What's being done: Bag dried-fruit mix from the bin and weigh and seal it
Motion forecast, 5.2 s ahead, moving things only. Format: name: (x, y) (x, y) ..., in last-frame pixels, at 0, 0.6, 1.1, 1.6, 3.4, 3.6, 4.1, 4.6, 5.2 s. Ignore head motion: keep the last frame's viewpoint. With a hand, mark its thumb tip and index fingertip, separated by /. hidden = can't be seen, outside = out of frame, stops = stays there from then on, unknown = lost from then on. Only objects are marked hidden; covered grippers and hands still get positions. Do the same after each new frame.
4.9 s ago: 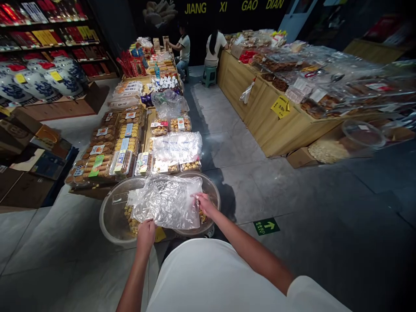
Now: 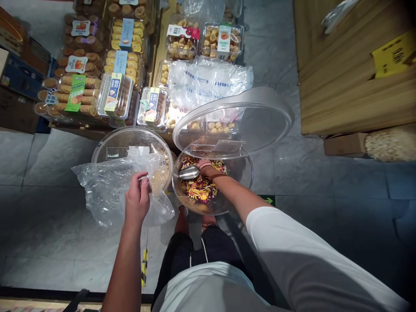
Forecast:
clear plastic bag: (120, 192) (112, 228) (119, 230) (119, 229) (125, 252) (128, 247) (141, 232) (144, 229) (145, 227)
metal scoop: hidden (214, 192) (210, 200) (200, 198) hidden (173, 215) (229, 200) (219, 194) (211, 198)
left hand: (146, 181)/(147, 175) (142, 214)/(145, 203) (147, 213)/(151, 204) (146, 214)/(149, 205) (146, 242)/(157, 214) (145, 238)/(155, 214) (152, 218)/(159, 205) (157, 217)/(165, 209) (159, 211)/(166, 209)

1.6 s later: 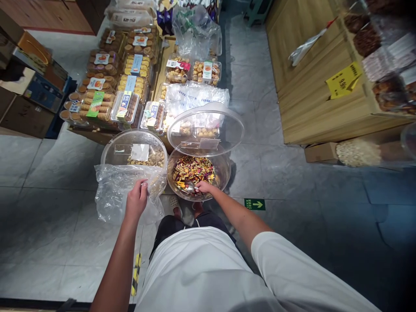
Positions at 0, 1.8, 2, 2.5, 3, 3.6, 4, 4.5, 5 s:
clear plastic bag: (127, 193) (134, 194) (135, 194) (143, 191) (145, 189) (146, 189) stops
metal scoop: (190, 187) hidden (165, 183) (210, 182) (205, 183) (198, 187) (195, 190) (189, 189) (192, 188)
left hand: (146, 184)/(148, 181) (147, 186)/(154, 177) (146, 186)/(153, 178) (151, 180)/(156, 176) (154, 180)/(160, 180) (156, 177)/(161, 180) (156, 178)/(160, 182) (155, 178)/(158, 183) (151, 177)/(155, 182)

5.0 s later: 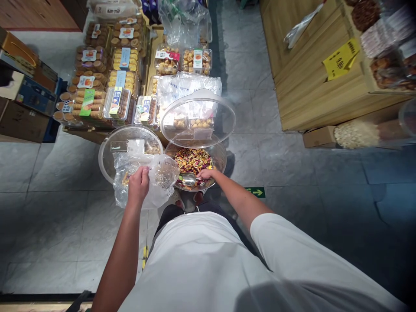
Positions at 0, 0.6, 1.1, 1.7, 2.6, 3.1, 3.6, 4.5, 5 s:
clear plastic bag: (144, 179) (140, 180) (134, 185) (135, 185) (143, 176) (143, 176) (139, 179) (135, 186) (133, 185)
metal scoop: (190, 179) (203, 176) (161, 175) (165, 177) (184, 173) (186, 178) (190, 176) (172, 175) (155, 176)
left hand: (147, 169)/(151, 174) (147, 166)/(153, 168) (144, 169)/(150, 170) (139, 171)/(146, 168) (139, 169)/(144, 172) (136, 167)/(141, 169) (139, 167)/(144, 167) (146, 171)/(152, 168) (142, 172)/(148, 167)
right hand: (200, 182)/(197, 182) (218, 180)/(219, 183) (174, 177)/(180, 182) (183, 182)/(184, 184) (189, 177)/(190, 177) (196, 181)/(195, 183) (199, 179)/(202, 181) (190, 178)/(197, 181) (154, 182)/(156, 181)

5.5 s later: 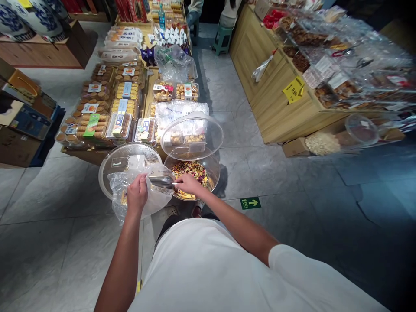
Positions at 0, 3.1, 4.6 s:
clear plastic bag: (139, 191) (145, 184) (137, 189)
metal scoop: (162, 182) (186, 187) (166, 184)
left hand: (143, 177)/(149, 175) (145, 182)/(148, 189) (145, 179)/(150, 177)
right hand: (177, 186)/(177, 189) (194, 190)/(197, 189) (187, 186)/(178, 184)

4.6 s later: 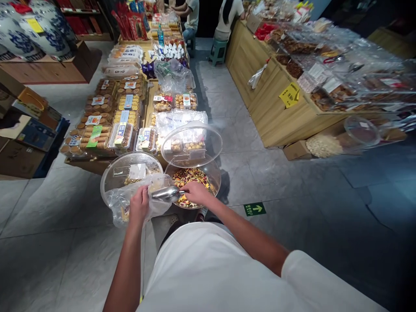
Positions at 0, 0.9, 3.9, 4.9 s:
clear plastic bag: (138, 199) (156, 192) (154, 202) (157, 202)
metal scoop: (167, 193) (192, 188) (161, 200) (184, 189)
left hand: (146, 189)/(151, 186) (146, 191)/(150, 191) (150, 200)/(151, 192) (148, 204)/(148, 196)
right hand: (188, 195)/(179, 193) (196, 192)/(196, 193) (171, 204)/(172, 207) (189, 198)/(188, 195)

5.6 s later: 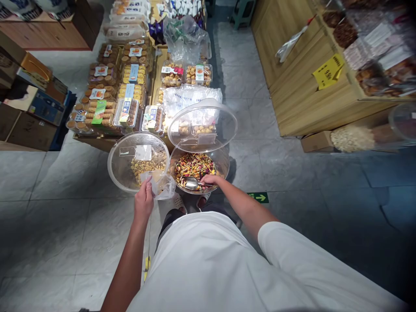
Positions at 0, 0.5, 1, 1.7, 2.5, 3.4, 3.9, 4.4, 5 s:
clear plastic bag: (159, 185) (161, 184) (164, 183) (171, 188) (170, 185) (154, 188) hidden hidden outside
clear round bin lid: (202, 127) (202, 127) (202, 127) (202, 127) (202, 130) (202, 163) (201, 173) (223, 195) hidden
metal scoop: (192, 183) (196, 176) (174, 185) (201, 171) (193, 169) (193, 169) (193, 169) hidden hidden
left hand: (150, 184)/(151, 177) (157, 182)/(158, 174) (160, 185)/(160, 174) (160, 188)/(161, 177) (159, 183)/(160, 174) (139, 183)/(144, 174) unknown
right hand: (202, 187)/(202, 188) (209, 181)/(211, 183) (192, 186)/(196, 188) (213, 177)/(217, 182) (211, 146)/(209, 150) (210, 191)/(208, 189) (193, 199)/(192, 188) (269, 219)/(268, 207) outside

